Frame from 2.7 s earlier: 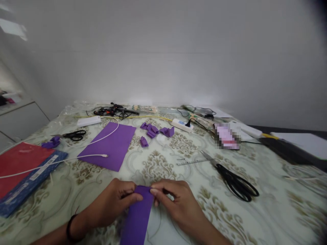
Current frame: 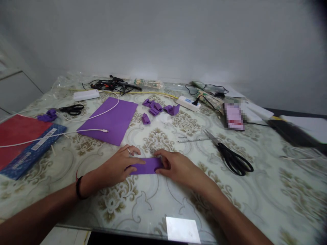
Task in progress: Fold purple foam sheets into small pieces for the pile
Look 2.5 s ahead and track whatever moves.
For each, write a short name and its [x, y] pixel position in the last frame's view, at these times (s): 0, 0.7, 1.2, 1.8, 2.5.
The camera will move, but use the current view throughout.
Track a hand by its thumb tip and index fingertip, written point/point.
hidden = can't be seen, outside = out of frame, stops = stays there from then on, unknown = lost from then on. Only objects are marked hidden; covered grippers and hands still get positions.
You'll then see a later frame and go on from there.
purple foam strip: [146, 165] [147, 166] [144, 166] [142, 166] [144, 172]
left hand: [135, 166]/[145, 164] [124, 170]/[146, 176] [121, 172]/[143, 175] [103, 178]/[129, 176] [134, 168]/[137, 164]
right hand: [159, 170]/[152, 156] [164, 167]/[150, 159] [162, 172]/[142, 161] [167, 171]/[154, 160] [155, 168]/[151, 161]

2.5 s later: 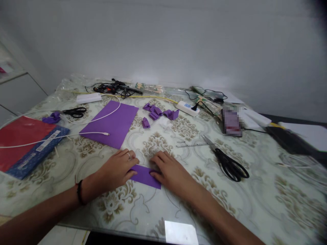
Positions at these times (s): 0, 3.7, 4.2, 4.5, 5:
left hand: [133, 171]/[136, 167] [133, 176]/[140, 166] [130, 177]/[145, 179] [132, 177]/[145, 179] [136, 186]/[144, 181]

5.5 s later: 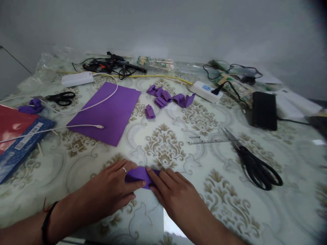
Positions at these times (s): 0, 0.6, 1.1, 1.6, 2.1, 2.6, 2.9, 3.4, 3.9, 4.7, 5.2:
purple foam strip: [145, 178] [144, 177] [145, 176] [147, 182] [150, 192] [140, 175] [147, 180] [148, 186] [147, 188] [149, 177] [147, 190]
left hand: [132, 193]/[144, 184] [113, 195]/[129, 184] [138, 179]/[141, 168] [141, 176]/[145, 180] [144, 186]/[145, 195] [133, 168]/[133, 176] [139, 175]/[140, 181] [141, 181]/[144, 189] [140, 182]/[142, 192] [138, 173]/[139, 178] [141, 184]/[143, 189]
right hand: [152, 184]/[147, 169] [168, 191]/[163, 173] [152, 182]/[147, 170] [153, 176]/[151, 181] [156, 191]/[154, 196] [177, 169]/[176, 173] [158, 177]/[157, 182] [151, 184]/[149, 192] [156, 184]/[153, 194] [159, 173]/[158, 178] [152, 187]/[151, 194]

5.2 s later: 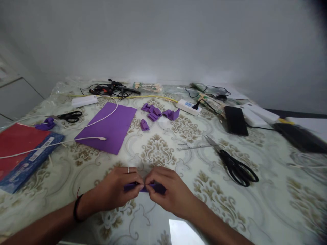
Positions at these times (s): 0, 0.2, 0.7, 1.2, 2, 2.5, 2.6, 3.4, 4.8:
purple foam strip: [145, 189] [145, 189] [137, 173] [145, 182] [144, 186] [148, 178] [147, 177] [147, 187] [141, 170]
left hand: [139, 185]/[141, 189] [137, 183]/[138, 190] [128, 167]/[129, 172] [140, 179]/[144, 183] [129, 184]/[135, 186] [123, 172]/[125, 175] [124, 174]/[127, 177] [142, 181]/[146, 184] [132, 164]/[134, 165]
right hand: [149, 185]/[148, 191] [153, 186]/[151, 191] [168, 166]/[166, 169] [150, 181]/[150, 187] [158, 182]/[156, 188] [169, 176]/[167, 179] [164, 176]/[163, 179] [155, 182]/[152, 187] unknown

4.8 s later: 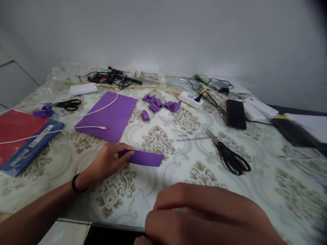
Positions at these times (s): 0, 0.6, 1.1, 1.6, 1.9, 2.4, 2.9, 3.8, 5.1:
purple foam strip: [142, 158] [143, 156] [148, 155] [148, 155] [147, 154] [149, 167] [148, 171] [140, 159] [150, 165]
left hand: [133, 152]/[135, 153] [134, 151]/[140, 148] [137, 149]/[140, 144] [141, 160]/[145, 157] [139, 158]/[144, 156] [141, 167]/[151, 166] [140, 169]/[151, 167] [133, 152]/[134, 155] [127, 158]/[131, 161]

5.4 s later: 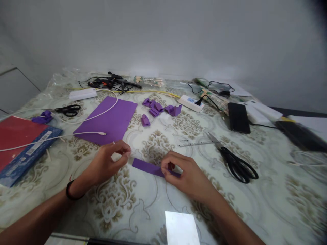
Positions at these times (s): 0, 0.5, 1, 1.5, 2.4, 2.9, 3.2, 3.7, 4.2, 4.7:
purple foam strip: [155, 169] [148, 177] [145, 175] [146, 177] [147, 179] [160, 164] [152, 173] [146, 162] [146, 162] [142, 164]
left hand: [128, 156]/[132, 156] [143, 173]/[144, 176] [137, 168]/[139, 171] [140, 170]/[142, 172] [140, 177]/[143, 183] [128, 156]/[131, 152] [137, 164]/[143, 157] [129, 151]/[135, 151] [133, 157]/[136, 145] [135, 158]/[134, 148]
right hand: [166, 170]/[165, 175] [154, 173]/[155, 179] [162, 173]/[162, 179] [154, 171]/[153, 173] [154, 176]/[154, 184] [167, 158]/[168, 163] [156, 164]/[157, 168] [158, 171]/[155, 155] [155, 172]/[152, 159] [153, 175]/[149, 160]

